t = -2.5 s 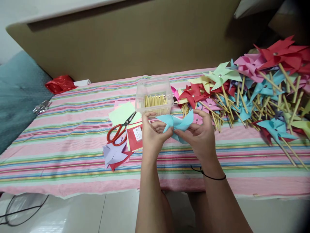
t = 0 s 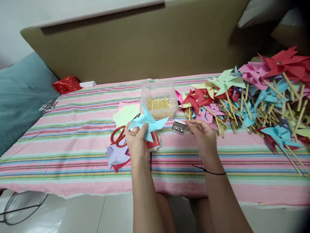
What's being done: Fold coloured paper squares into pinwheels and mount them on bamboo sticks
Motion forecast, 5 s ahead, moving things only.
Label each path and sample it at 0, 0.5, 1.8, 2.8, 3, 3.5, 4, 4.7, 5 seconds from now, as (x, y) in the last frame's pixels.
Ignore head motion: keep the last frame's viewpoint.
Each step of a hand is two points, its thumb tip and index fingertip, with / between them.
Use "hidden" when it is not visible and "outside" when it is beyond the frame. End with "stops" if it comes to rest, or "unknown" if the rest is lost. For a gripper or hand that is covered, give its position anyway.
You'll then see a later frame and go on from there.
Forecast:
light blue paper pinwheel: (147, 124) (138, 124) (130, 129) (153, 130) (153, 131) (161, 134) (161, 136) (162, 132) (159, 133)
bamboo stick: hidden hidden hidden (166, 132) (167, 135) (172, 137) stops
left hand: (149, 123)/(134, 119) (139, 124)/(128, 120) (126, 126)/(119, 121) (151, 125)/(137, 112) (154, 126)/(141, 113) (161, 128)/(147, 114) (163, 129)/(146, 113) (162, 129)/(147, 113) (162, 128)/(149, 114)
right hand: (188, 122)/(190, 122) (180, 125)/(182, 124) (156, 98)/(158, 101) (173, 138)/(167, 143) (176, 139)/(171, 147) (181, 141)/(175, 146) (183, 141)/(175, 144) (182, 142)/(174, 140) (182, 143)/(173, 141)

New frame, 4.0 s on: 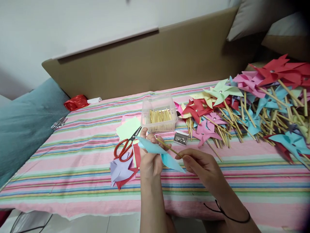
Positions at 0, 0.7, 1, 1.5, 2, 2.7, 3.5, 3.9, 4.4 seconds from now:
light blue paper pinwheel: (160, 153) (162, 148) (159, 149) (156, 153) (165, 140) (158, 134) (167, 127) (164, 129) (169, 124)
bamboo stick: (174, 151) (175, 151) (174, 152) (173, 154) (172, 154) (172, 154) (180, 148) (178, 150) (181, 146)
left hand: (162, 146)/(145, 130) (161, 146)/(147, 130) (161, 145)/(149, 130) (155, 138)/(150, 131) (161, 138)/(147, 129) (158, 133)/(144, 135) (161, 133)/(154, 132) (172, 135)/(164, 134) (168, 135)/(166, 139)
right hand: (183, 156)/(176, 160) (183, 157)/(174, 155) (183, 158)/(174, 156) (182, 160)/(174, 159) (181, 155)/(176, 163) (177, 158)/(177, 163) (184, 152)/(184, 157) (181, 155)/(181, 159) (185, 151)/(185, 156)

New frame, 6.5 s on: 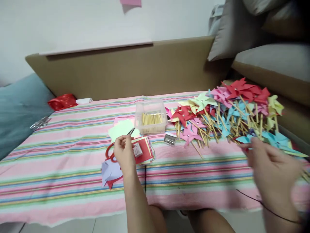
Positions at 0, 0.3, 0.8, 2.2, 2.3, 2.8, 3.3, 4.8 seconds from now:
red paper square with diagonal cuts: (142, 151) (142, 151) (142, 151) (154, 143) (160, 139) (165, 138) stops
left hand: (130, 135)/(129, 138) (138, 149)/(129, 146) (141, 157)/(135, 147) (139, 153)/(133, 145) (139, 158)/(135, 147) (137, 161)/(132, 146) (135, 157)/(127, 141) (159, 145)/(163, 143)
right hand: (238, 138)/(229, 149) (165, 140)/(162, 153) (149, 141)/(150, 155) (158, 143)/(163, 137) (164, 140)/(170, 134) (170, 138)/(177, 133) (169, 138)/(176, 133) (218, 134)/(197, 147)

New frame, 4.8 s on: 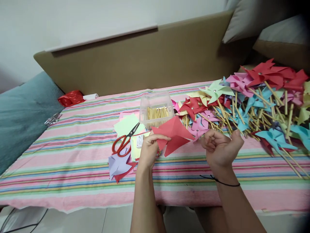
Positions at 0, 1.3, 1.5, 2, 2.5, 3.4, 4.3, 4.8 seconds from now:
left hand: (165, 140)/(169, 137) (175, 143)/(172, 129) (175, 144)/(171, 127) (176, 145)/(172, 127) (176, 144)/(171, 126) (174, 141)/(170, 127) (172, 140)/(168, 126) (173, 140)/(168, 126)
right hand: (237, 128)/(209, 143) (237, 127)/(221, 147) (239, 127)/(220, 145) (234, 126)/(223, 148) (240, 128)/(226, 145) (241, 127)/(230, 148) (245, 128)/(227, 145) (237, 126)/(221, 147)

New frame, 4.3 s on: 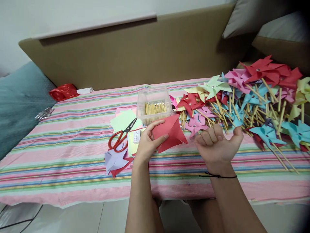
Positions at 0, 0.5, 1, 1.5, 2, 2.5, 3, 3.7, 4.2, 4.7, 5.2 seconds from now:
red paper square with diagonal cuts: (170, 133) (170, 134) (172, 135) (171, 135) (171, 134) (170, 134) (170, 135) (171, 135) (171, 139) stops
left hand: (170, 135)/(165, 121) (170, 135)/(165, 121) (172, 138)/(168, 122) (169, 134)/(168, 121) (171, 132)/(168, 121) (170, 135)/(169, 123) (170, 136)/(171, 124) (166, 130)/(158, 119) (162, 124)/(162, 121) (173, 133)/(163, 124) (173, 131)/(163, 124)
right hand: (240, 123)/(223, 140) (233, 122)/(217, 142) (187, 126)/(186, 125) (181, 133)/(178, 133) (180, 134)/(176, 135) (176, 133)/(183, 124) (174, 133)/(182, 124) stops

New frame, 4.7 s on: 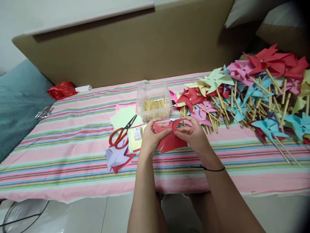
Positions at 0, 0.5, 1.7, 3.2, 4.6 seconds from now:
left hand: (173, 128)/(163, 119) (173, 127)/(163, 120) (173, 128)/(162, 119) (175, 129)/(164, 119) (169, 130)/(170, 132)

